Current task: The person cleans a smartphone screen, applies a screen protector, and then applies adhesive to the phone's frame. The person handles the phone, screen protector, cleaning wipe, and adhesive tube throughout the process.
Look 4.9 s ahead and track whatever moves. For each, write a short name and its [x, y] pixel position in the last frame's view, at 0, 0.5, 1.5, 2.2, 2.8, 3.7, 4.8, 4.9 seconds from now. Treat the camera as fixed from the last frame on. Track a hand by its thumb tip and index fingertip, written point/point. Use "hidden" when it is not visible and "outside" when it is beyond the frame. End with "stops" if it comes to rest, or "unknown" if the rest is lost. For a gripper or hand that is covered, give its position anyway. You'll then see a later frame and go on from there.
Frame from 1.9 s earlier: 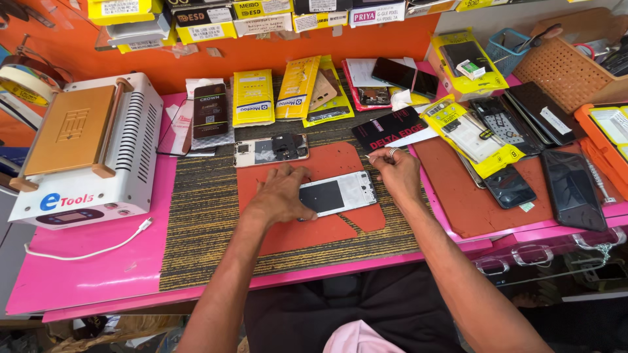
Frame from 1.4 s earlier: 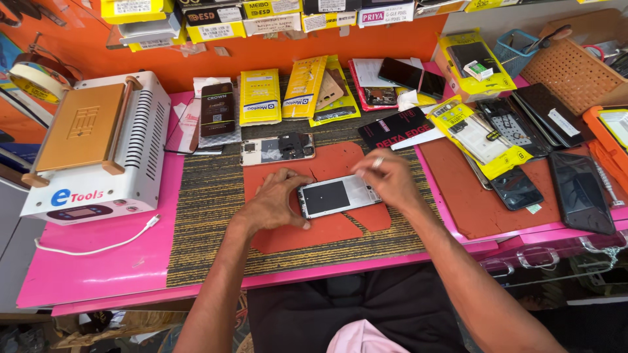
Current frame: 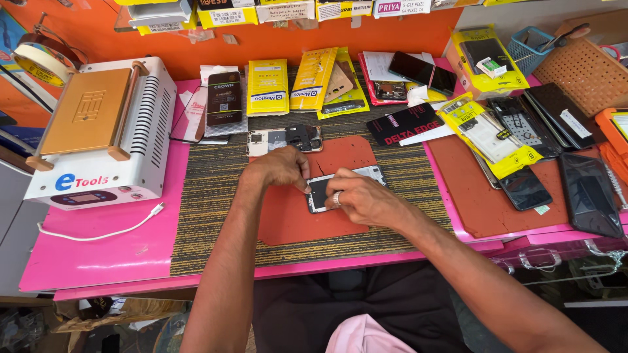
thin metal blade tool: [327, 196] [354, 194] [413, 173] [420, 175] stops
left hand: [306, 194]/[302, 181] [306, 194]/[302, 181] [306, 191]/[303, 179] [316, 179]/[303, 170] [354, 170]/[325, 158] [325, 168]/[324, 168] [345, 188]/[331, 167] [352, 216]/[338, 172]
right hand: [342, 205]/[328, 207] [372, 199]/[357, 200] [410, 172]/[409, 167] [329, 176]/[345, 169] [374, 132]/[369, 133] [384, 132]/[377, 132] stops

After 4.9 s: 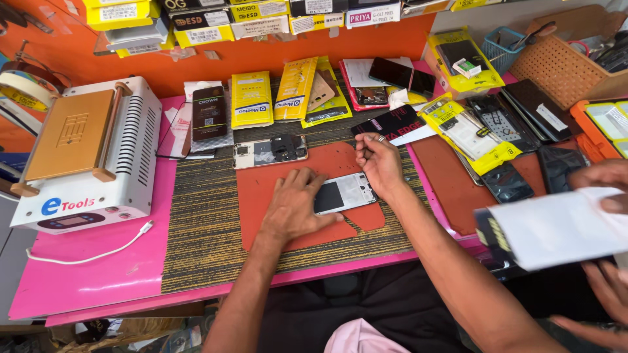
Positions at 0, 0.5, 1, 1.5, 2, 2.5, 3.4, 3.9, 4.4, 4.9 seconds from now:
silver phone frame with black panel: [337, 194] [294, 194] [284, 193] [284, 193] [284, 193] [298, 199] [213, 203] [188, 224] stops
black replacement phone screen: [390, 125] [390, 125] [393, 125] [405, 120] [395, 140] [300, 188] [230, 192] [323, 180] [307, 187] [322, 185]
white paper sleeve: [561, 227] [561, 227] [561, 227] [477, 191] [478, 187] [450, 191] [433, 190] [391, 171] [370, 172] [428, 112]
screen protector with black HD+ backing: [494, 236] [494, 236] [494, 236] [442, 166] [435, 164] [401, 183] [384, 186] [339, 177] [319, 185] [330, 177]
left hand: [338, 222]/[322, 181] [293, 217]/[281, 181] [382, 156]/[358, 110] [394, 155]/[388, 99] [382, 166]/[384, 117] [296, 213]/[295, 157] [230, 221]/[211, 167] [332, 206]/[322, 148] [323, 213]/[306, 147] [305, 207]/[285, 155]
right hand: [368, 138]/[360, 138] [362, 204]/[358, 195] [493, 212]/[460, 194] [471, 213]/[472, 203] [470, 210]/[470, 203] [446, 211]/[445, 204] [429, 211]/[427, 208] [386, 186]/[382, 185] [369, 179]/[360, 183] [423, 122]/[420, 123]

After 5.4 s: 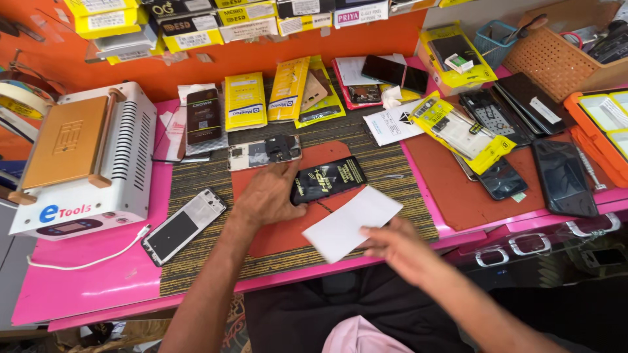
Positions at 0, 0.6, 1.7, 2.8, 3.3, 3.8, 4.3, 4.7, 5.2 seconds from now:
black replacement phone screen: [326, 183] [323, 177] [321, 202] [304, 185] [309, 181] [298, 184] [299, 183] [299, 185] [308, 193]
white paper sleeve: [352, 224] [321, 194] [321, 194] [321, 194] [321, 194] [321, 194] [321, 194] [321, 194] [308, 207]
screen protector with black HD+ backing: [328, 178] [326, 174] [334, 198] [376, 153] [381, 164] [390, 167] stops
left hand: [302, 206]/[295, 162] [297, 196]/[292, 179] [307, 228]/[302, 162] [300, 169]/[310, 160] [296, 174]/[294, 165] [255, 201]/[260, 199] [270, 195]/[263, 193] [272, 212]/[273, 202] [282, 219]/[275, 199]
right hand: [368, 228]/[367, 212] [336, 232]/[335, 237] [351, 220]/[335, 175] [377, 185]/[399, 146] [379, 190]/[402, 150] [336, 191]/[345, 167] [335, 195]/[338, 169] [347, 166]/[347, 164] [349, 178]/[343, 166]

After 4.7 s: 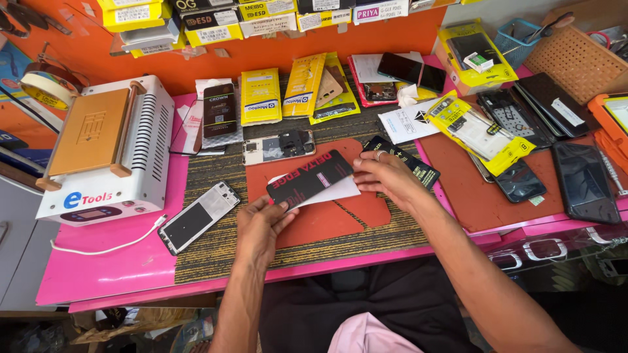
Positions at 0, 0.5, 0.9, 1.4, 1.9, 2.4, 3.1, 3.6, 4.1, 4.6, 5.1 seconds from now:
black replacement phone screen: [310, 179] [319, 188] [325, 195] [330, 196] [329, 199] [326, 200] [327, 200] [320, 179] stops
white paper sleeve: [324, 191] [327, 196] [325, 194] [331, 191] [329, 191] [324, 192] [324, 190] [317, 169] stops
screen protector with black HD+ backing: [404, 163] [404, 163] [404, 163] [404, 163] [392, 162] [390, 161] [375, 138] [375, 138] [385, 161] [400, 133] [394, 146]
left hand: [283, 205]/[284, 196] [292, 212]/[285, 193] [303, 218]/[274, 197] [326, 225]/[307, 191] [322, 233]/[302, 181] [310, 234]/[288, 183] [280, 192]/[279, 194] [278, 168]/[275, 165] [301, 214]/[272, 163] stops
right hand: [359, 161]/[358, 160] [360, 174]/[355, 161] [357, 171]/[351, 161] [371, 167]/[363, 156] [398, 180]/[410, 147] [398, 155]/[398, 140] [360, 164]/[355, 165] [349, 143]/[349, 145] [386, 176]/[398, 142] [407, 127]/[410, 116] [399, 143]/[407, 132]

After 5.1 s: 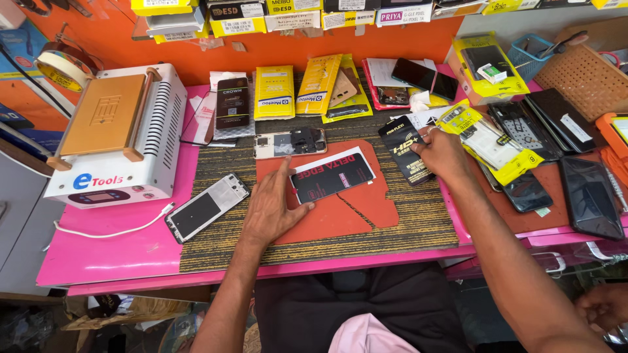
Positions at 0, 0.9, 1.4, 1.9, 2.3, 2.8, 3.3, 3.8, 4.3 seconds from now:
black replacement phone screen: [332, 177] [344, 171] [345, 172] [344, 175] [330, 182] [333, 179] [334, 179] [335, 180] [314, 187]
white paper sleeve: [330, 168] [342, 159] [343, 160] [343, 159] [353, 155] [332, 165] [333, 166] [333, 167] [302, 173]
screen protector with black HD+ backing: [408, 150] [411, 154] [411, 154] [411, 154] [411, 154] [411, 154] [411, 154] [408, 151] [335, 174]
clear film with red lettering: hidden hidden hidden [314, 182] [318, 183] [385, 158] [474, 107] [481, 134] [481, 134]
left hand: [312, 208]/[284, 157] [303, 207]/[283, 154] [306, 208]/[283, 153] [313, 213]/[281, 151] [312, 210]/[278, 152] [310, 209]/[277, 152] [311, 210]/[279, 151] [310, 210]/[280, 151] [285, 205]/[275, 154]
right hand: [413, 147]/[421, 136] [295, 197]/[299, 189] [298, 192]/[298, 186] [303, 184]/[302, 182] [315, 176]/[317, 173] [414, 145]/[414, 141] [511, 102]/[509, 100] [411, 159]/[427, 140] [333, 180]/[338, 161]

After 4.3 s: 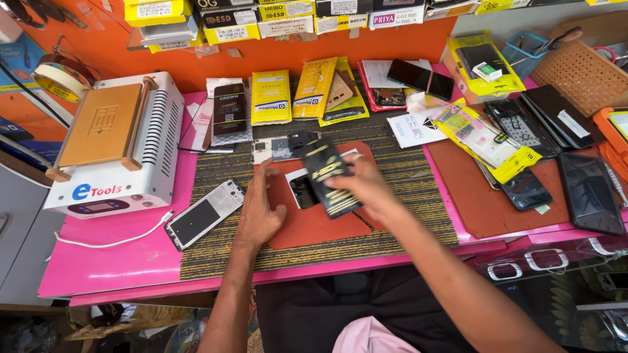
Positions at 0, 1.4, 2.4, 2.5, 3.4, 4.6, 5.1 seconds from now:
black replacement phone screen: [309, 190] [326, 182] [327, 185] [327, 185] [327, 185] [327, 185] [332, 178]
white paper sleeve: [297, 176] [324, 168] stops
screen protector with black HD+ backing: [329, 176] [402, 155] [326, 159] [325, 155] [306, 137] [239, 160] [239, 160]
left hand: [281, 209]/[269, 158] [303, 213]/[276, 161] [289, 148]/[294, 148] [288, 145]/[293, 146] [276, 138]/[276, 144] [276, 187]/[259, 164] [320, 206]/[316, 193]
right hand: [328, 183]/[333, 163] [401, 161]/[417, 146] [349, 186]/[344, 140] [348, 183]/[345, 136] [345, 155]/[338, 109] [384, 146]/[376, 130] [383, 148]/[375, 132]

